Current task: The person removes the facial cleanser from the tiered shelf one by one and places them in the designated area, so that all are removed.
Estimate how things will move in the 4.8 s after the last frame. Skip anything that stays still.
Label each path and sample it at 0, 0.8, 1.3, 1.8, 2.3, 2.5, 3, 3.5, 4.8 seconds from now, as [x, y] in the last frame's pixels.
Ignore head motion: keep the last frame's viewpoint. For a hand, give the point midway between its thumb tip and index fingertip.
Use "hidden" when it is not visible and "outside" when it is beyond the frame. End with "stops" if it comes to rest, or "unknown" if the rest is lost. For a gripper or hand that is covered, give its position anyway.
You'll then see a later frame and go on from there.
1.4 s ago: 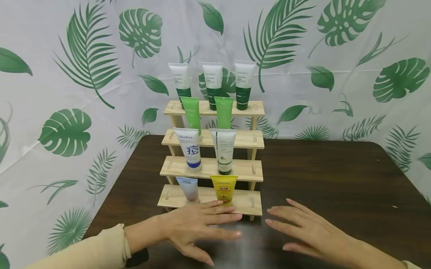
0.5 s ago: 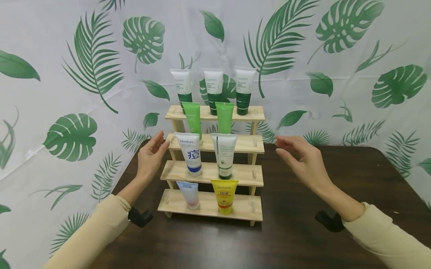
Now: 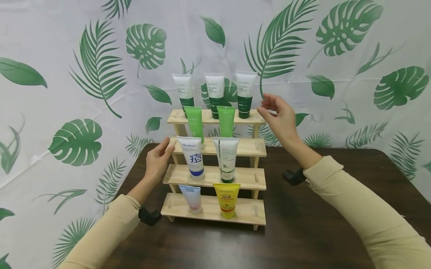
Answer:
white and dark green cleanser tube: [245, 95] [245, 94] [261, 93] [296, 112] [294, 147] [293, 155] [289, 163] [287, 165] [290, 167]
right hand: [263, 101] [249, 95] [265, 95] [300, 115] [299, 148] [297, 155] [294, 163] stops

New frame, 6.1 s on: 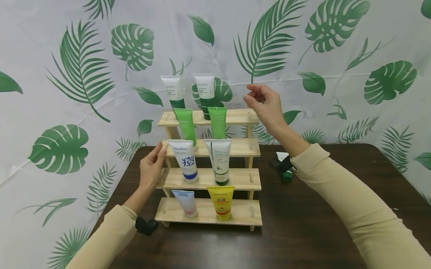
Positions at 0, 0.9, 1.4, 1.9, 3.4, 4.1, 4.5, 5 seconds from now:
white and dark green cleanser tube: [206, 96] [206, 96] [206, 96] [213, 94] [306, 142] [303, 164] stops
right hand: [248, 92] [215, 85] [211, 87] [218, 86] [313, 132] [309, 155] stops

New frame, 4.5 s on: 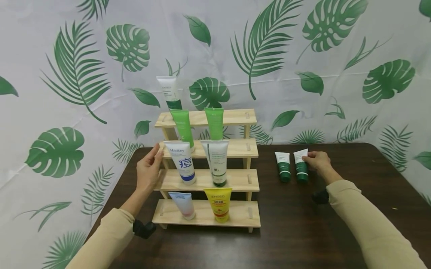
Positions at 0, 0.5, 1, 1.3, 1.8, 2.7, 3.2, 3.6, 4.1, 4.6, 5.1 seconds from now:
right hand: [307, 157] [307, 158] [311, 157] [307, 135] [268, 94] [194, 76] [185, 76] [179, 74] [175, 79] [174, 82] [176, 79]

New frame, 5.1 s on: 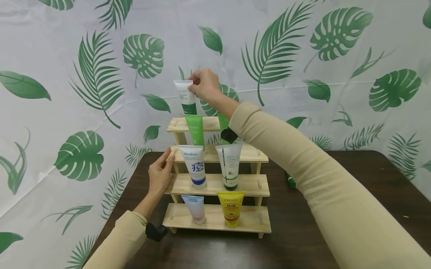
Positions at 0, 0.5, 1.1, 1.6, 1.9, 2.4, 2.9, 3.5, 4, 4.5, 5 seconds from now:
white and dark green cleanser tube: [187, 101] [202, 87] [270, 82] [324, 135] [338, 155] [337, 169] [334, 171] [334, 171] [336, 171] [337, 171] [341, 168]
right hand: [190, 85] [206, 69] [278, 67] [333, 120] [344, 140] [341, 157] [337, 159] [337, 161] [338, 162] [340, 164] [341, 154]

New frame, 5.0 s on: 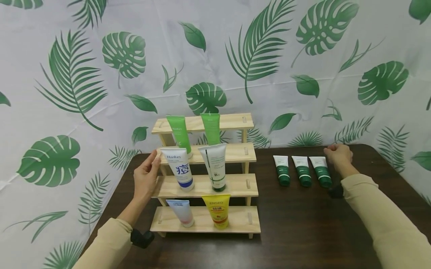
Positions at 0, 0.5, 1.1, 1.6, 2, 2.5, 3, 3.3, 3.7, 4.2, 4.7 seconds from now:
light green cleanser tube: [212, 133] [212, 133] [212, 133] [212, 133] [212, 133] [213, 134] [224, 131] [251, 131] [296, 132] [338, 155] [341, 166]
right hand: [329, 149] [302, 114] [255, 106] [232, 111] [220, 117] [217, 123] [230, 120] [257, 117] [303, 116] [344, 138] [346, 151]

